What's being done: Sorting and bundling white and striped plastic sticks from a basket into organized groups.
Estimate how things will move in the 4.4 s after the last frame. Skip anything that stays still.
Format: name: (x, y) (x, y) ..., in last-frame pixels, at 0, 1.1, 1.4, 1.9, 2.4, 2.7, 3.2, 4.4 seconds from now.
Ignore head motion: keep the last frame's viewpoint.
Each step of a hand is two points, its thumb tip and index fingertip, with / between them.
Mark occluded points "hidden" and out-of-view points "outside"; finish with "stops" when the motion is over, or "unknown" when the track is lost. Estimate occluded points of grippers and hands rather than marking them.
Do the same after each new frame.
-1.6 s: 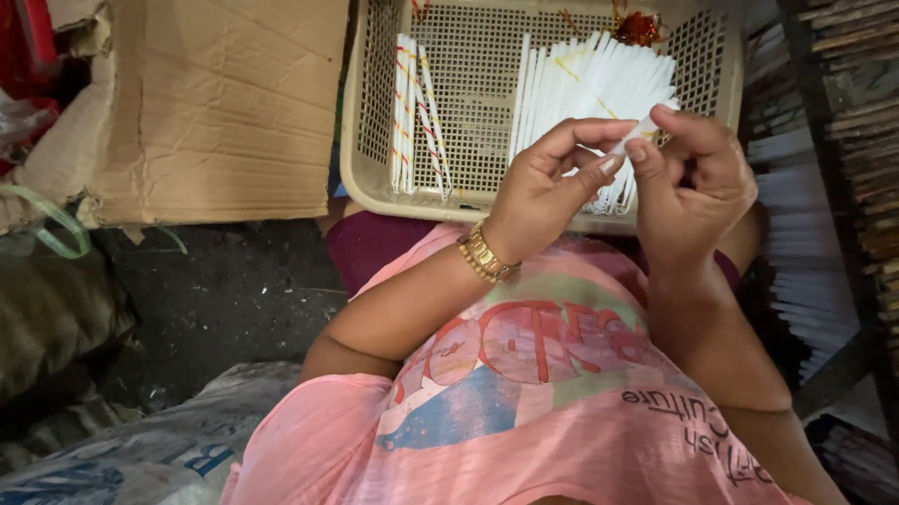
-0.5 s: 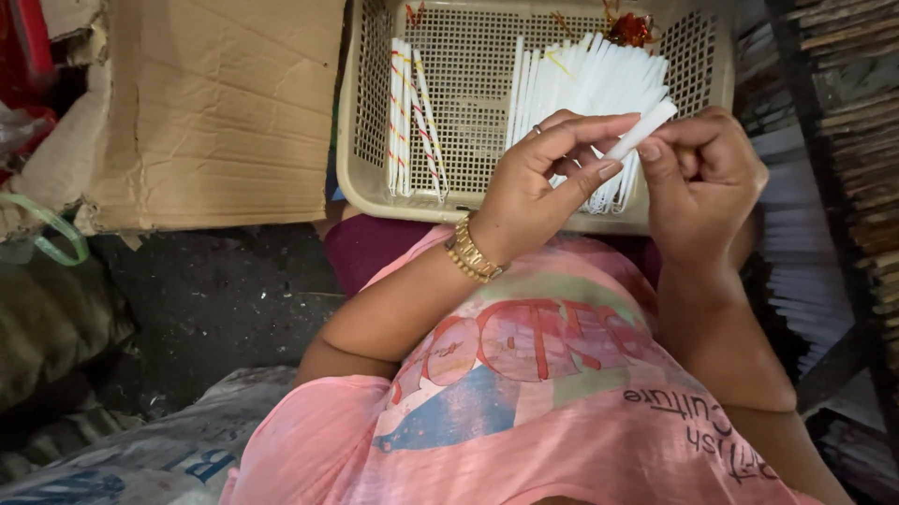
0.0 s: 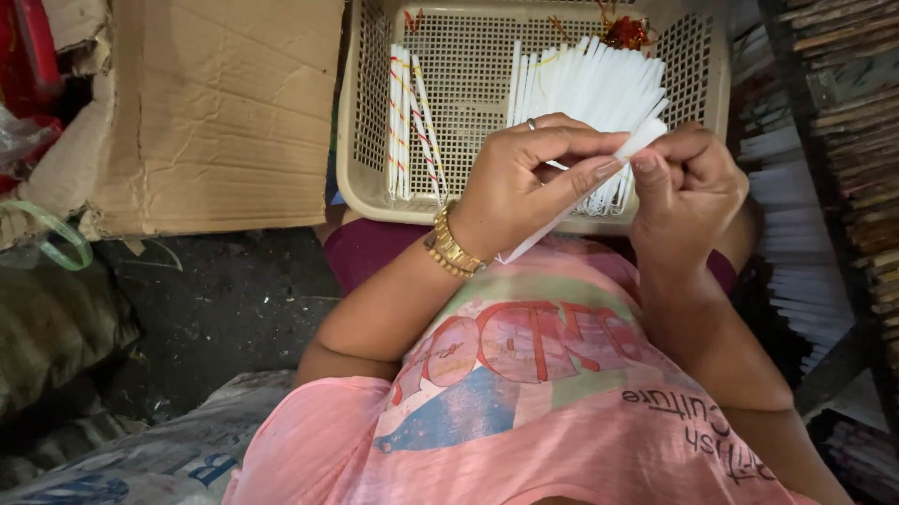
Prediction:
white stick: (587, 188) (564, 191) (568, 190) (559, 167) (519, 141) (501, 149) (571, 77) (549, 80)
gold foil strip: hidden (623, 131) (623, 135) (616, 114) (529, 137) (504, 146) outside (553, 93)
left hand: (613, 170)/(624, 141) (604, 162)/(623, 112) (603, 164)/(620, 122) (594, 115)/(612, 93) (515, 34)/(557, 3) outside (536, 73)/(571, 19) (561, 140)/(562, 69)
right hand: (640, 150)/(646, 164) (651, 141)/(643, 150) (642, 140)/(640, 153) (621, 134)/(610, 136) (554, 155)/(551, 163) (537, 186)/(538, 181) (594, 129)/(599, 140) (583, 139)/(593, 143)

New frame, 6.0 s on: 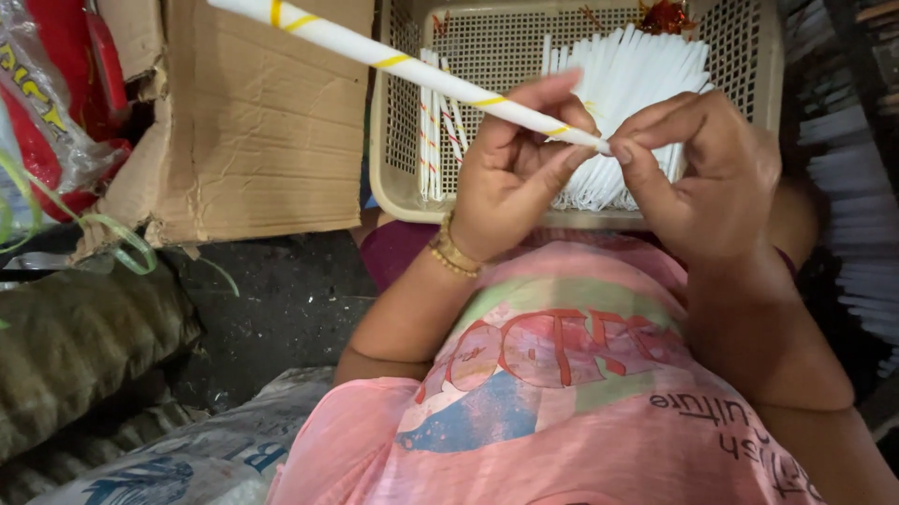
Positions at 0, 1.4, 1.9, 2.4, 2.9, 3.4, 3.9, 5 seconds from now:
white stick: hidden hidden hidden (542, 108) (627, 162) (622, 174) (618, 178) (627, 198)
gold foil strip: hidden hidden hidden (661, 104) (650, 154) (643, 154) hidden (661, 156)
left hand: (584, 153)/(572, 81) (480, 127)/(481, 101) (536, 134)/(522, 100) (543, 105)/(562, 66) (636, 166)/(654, 122) (638, 167)/(649, 116) (641, 161)/(655, 109) (647, 189)/(665, 129)

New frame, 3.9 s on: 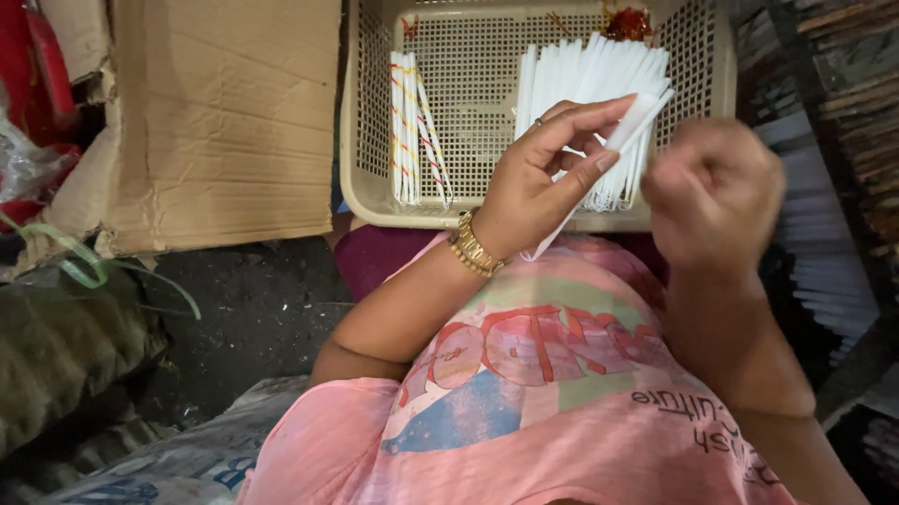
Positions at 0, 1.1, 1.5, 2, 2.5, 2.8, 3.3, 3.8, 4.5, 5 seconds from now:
white stick: (590, 174) (599, 191) (593, 201) (571, 190) (565, 197) (568, 184) (507, 156) (537, 107) (556, 67) (501, 45)
gold foil strip: hidden (630, 152) (626, 166) (625, 127) (628, 121) (614, 126) (472, 113) (533, 82) (557, 80) (510, 55)
left hand: (611, 157)/(623, 107) (617, 182)/(632, 125) (609, 168)/(629, 144) (605, 144)/(631, 98) (612, 156)/(628, 106) (605, 145)/(615, 103) (473, 59)/(506, 4) (540, 92)/(534, 45) (555, 120)/(551, 61) (573, 144)/(557, 63)
right hand: (660, 168)/(671, 174) (643, 145)/(657, 146) (640, 163)/(654, 159) (663, 135)/(658, 138) (653, 129)/(647, 135) (633, 132)/(632, 134) (519, 167)/(517, 169) (551, 153)/(554, 159) (565, 148)/(567, 154) (597, 131)/(594, 135)

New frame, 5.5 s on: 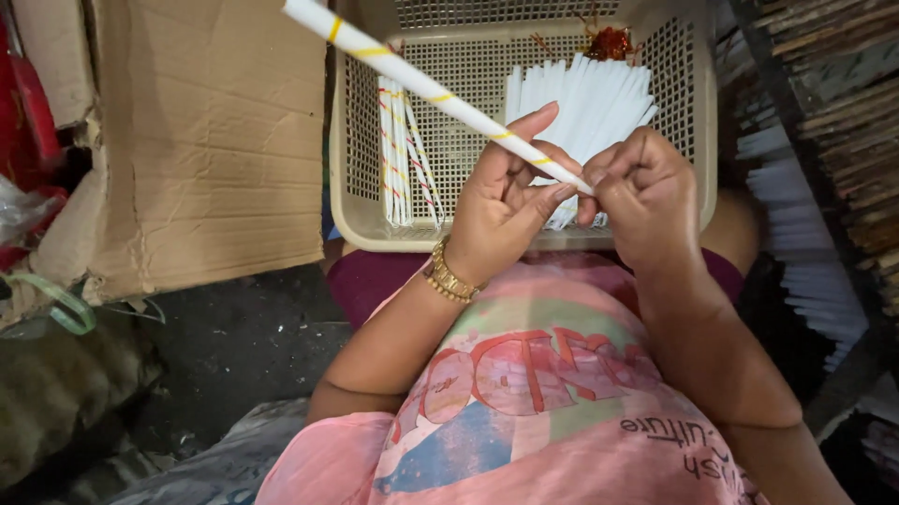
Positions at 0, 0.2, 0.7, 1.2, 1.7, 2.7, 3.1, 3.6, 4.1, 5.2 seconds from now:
white stick: (449, 104) (434, 103) (420, 146) (429, 179) (432, 156) (413, 198) (418, 202) (408, 123) hidden hidden
gold foil strip: (444, 100) (417, 93) (416, 144) (440, 179) (450, 161) (406, 198) (414, 201) (408, 123) hidden hidden
left hand: (568, 187)/(544, 107) (559, 185)/(531, 104) (560, 188)/(524, 97) (554, 191)/(500, 92) (563, 193)/(506, 95) (560, 208)/(568, 145) (564, 210)/(578, 154) (427, 175)/(419, 145) (515, 165)/(507, 140) (619, 185)/(620, 134)
right hand: (593, 170)/(608, 177) (591, 173)/(612, 181) (592, 178)/(619, 192) (585, 189)/(620, 199) (582, 192)/(617, 215) (583, 184)/(605, 200) (582, 196)/(594, 220) unknown

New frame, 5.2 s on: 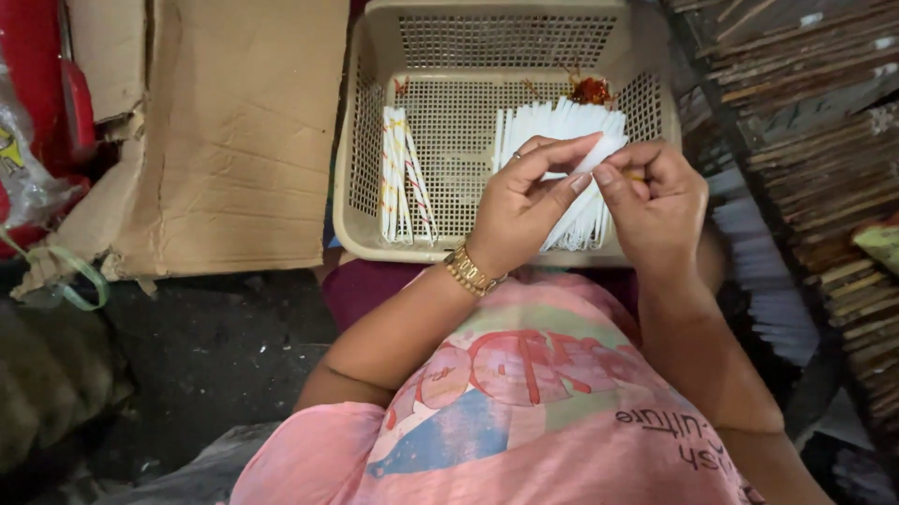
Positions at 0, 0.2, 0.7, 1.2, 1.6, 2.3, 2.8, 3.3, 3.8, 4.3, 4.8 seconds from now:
white stick: (573, 194) (561, 209) (561, 216) (564, 218) (543, 221) (540, 217) (504, 193) (524, 155) (529, 143) (529, 123) (443, 120)
gold foil strip: (635, 174) (630, 179) (634, 185) (638, 191) (591, 171) (583, 165) (505, 179) (522, 121) (527, 119) (533, 140) (436, 113)
left hand: (586, 178)/(586, 135) (584, 184)/(582, 145) (584, 193)/(584, 156) (585, 206)/(597, 161) (576, 187)/(593, 144) (568, 170)/(585, 141) (494, 100)/(514, 78) (521, 132)/(521, 99) (544, 162)/(544, 122) (546, 182)/(547, 134) (551, 194)/(542, 134)
right hand: (600, 165)/(610, 159) (595, 167)/(605, 160) (595, 181)/(607, 173) (602, 183)/(617, 186) (607, 172)/(612, 181) (598, 171)/(596, 173) (522, 209)/(521, 211) (540, 191)/(543, 199) (541, 192)/(545, 197) (557, 188)/(563, 194) (565, 183)/(571, 193)

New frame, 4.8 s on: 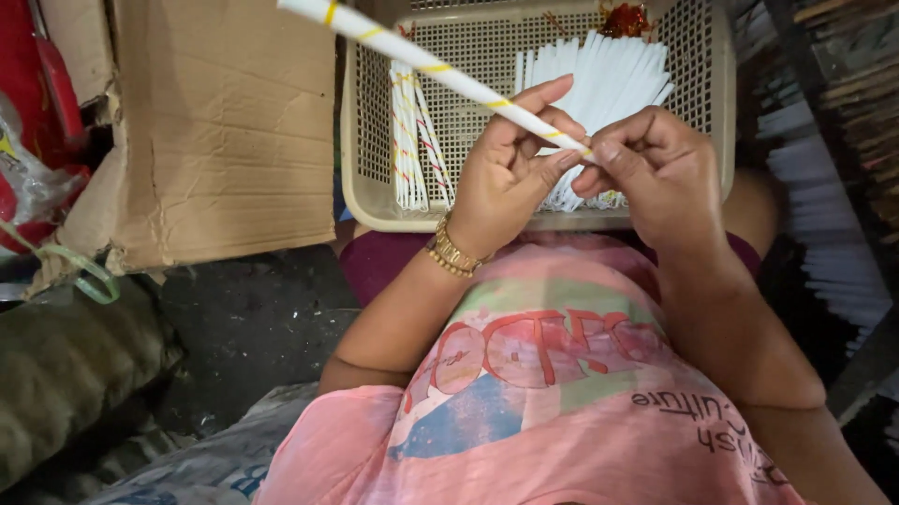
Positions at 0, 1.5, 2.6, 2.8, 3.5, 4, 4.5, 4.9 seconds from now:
white stick: (447, 76) (428, 119) (423, 150) (423, 170) (410, 133) hidden hidden hidden
gold foil strip: (438, 69) (412, 113) (430, 151) (437, 169) (410, 133) hidden hidden hidden
red foil strip: (407, 31) (407, 31) (407, 31) (407, 31) (407, 31) (420, 33) (432, 35) (569, 102)
left hand: (577, 158)/(565, 85) (568, 164)/(508, 69) (580, 180)/(590, 136) (578, 188)/(590, 151) (417, 187)/(406, 183) (422, 51)/(432, 39) (435, 48)/(442, 47) (554, 117)/(551, 94)
right hand: (594, 143)/(600, 154) (592, 166)/(594, 158) (602, 157)/(607, 170) (596, 162)/(609, 176) (634, 135)/(630, 150) (585, 178)/(583, 170) (583, 172)/(580, 163) (575, 133)/(585, 96)

